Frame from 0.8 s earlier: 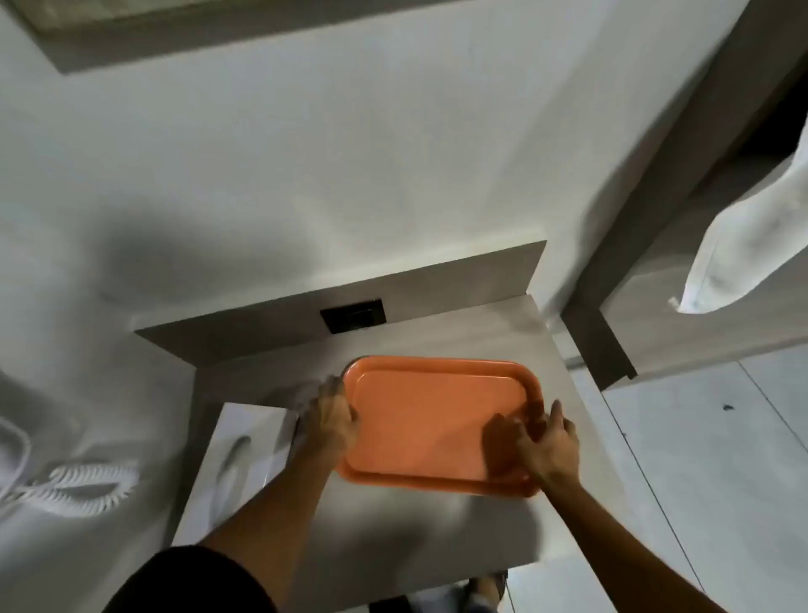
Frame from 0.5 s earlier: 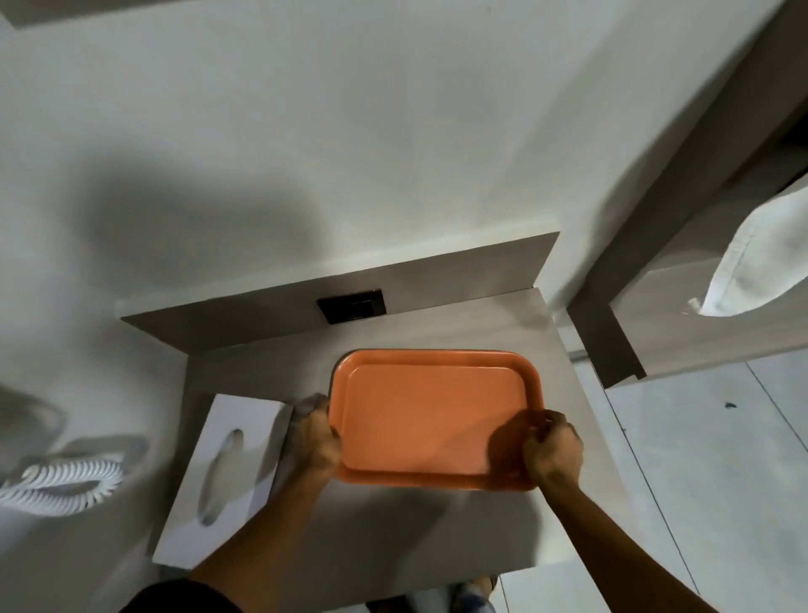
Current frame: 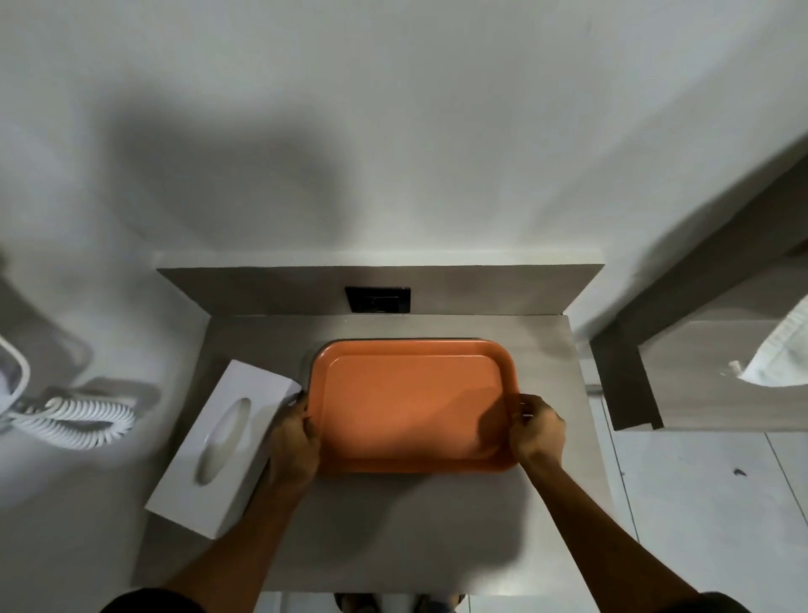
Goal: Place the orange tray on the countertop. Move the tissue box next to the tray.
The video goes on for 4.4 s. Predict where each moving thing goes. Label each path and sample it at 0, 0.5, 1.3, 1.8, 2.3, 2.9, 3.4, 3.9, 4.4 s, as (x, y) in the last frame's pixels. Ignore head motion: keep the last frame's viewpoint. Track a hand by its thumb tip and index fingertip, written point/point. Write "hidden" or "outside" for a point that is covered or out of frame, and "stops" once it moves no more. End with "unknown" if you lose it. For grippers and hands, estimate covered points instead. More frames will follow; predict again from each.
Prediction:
orange tray: (413, 406) (415, 405) (411, 371) stops
white tissue box: (225, 445) (225, 445) (225, 445) (209, 442) (204, 429) (213, 362) (207, 360) (201, 361) (190, 360)
left hand: (309, 417)/(307, 410) (385, 516)/(375, 462) (381, 475)/(373, 426) (281, 455)/(232, 412) (254, 469)/(188, 424) (264, 394)/(196, 366) (258, 394)/(207, 364) (241, 425)/(213, 400) (233, 424)/(200, 395)
right hand: (523, 414)/(518, 401) (446, 521)/(445, 465) (436, 481)/(445, 428) (322, 505)/(320, 448) (283, 506)/(286, 454) (282, 505)/(283, 451) (277, 493)/(283, 444) (246, 391)/(257, 349) (233, 389)/(247, 345)

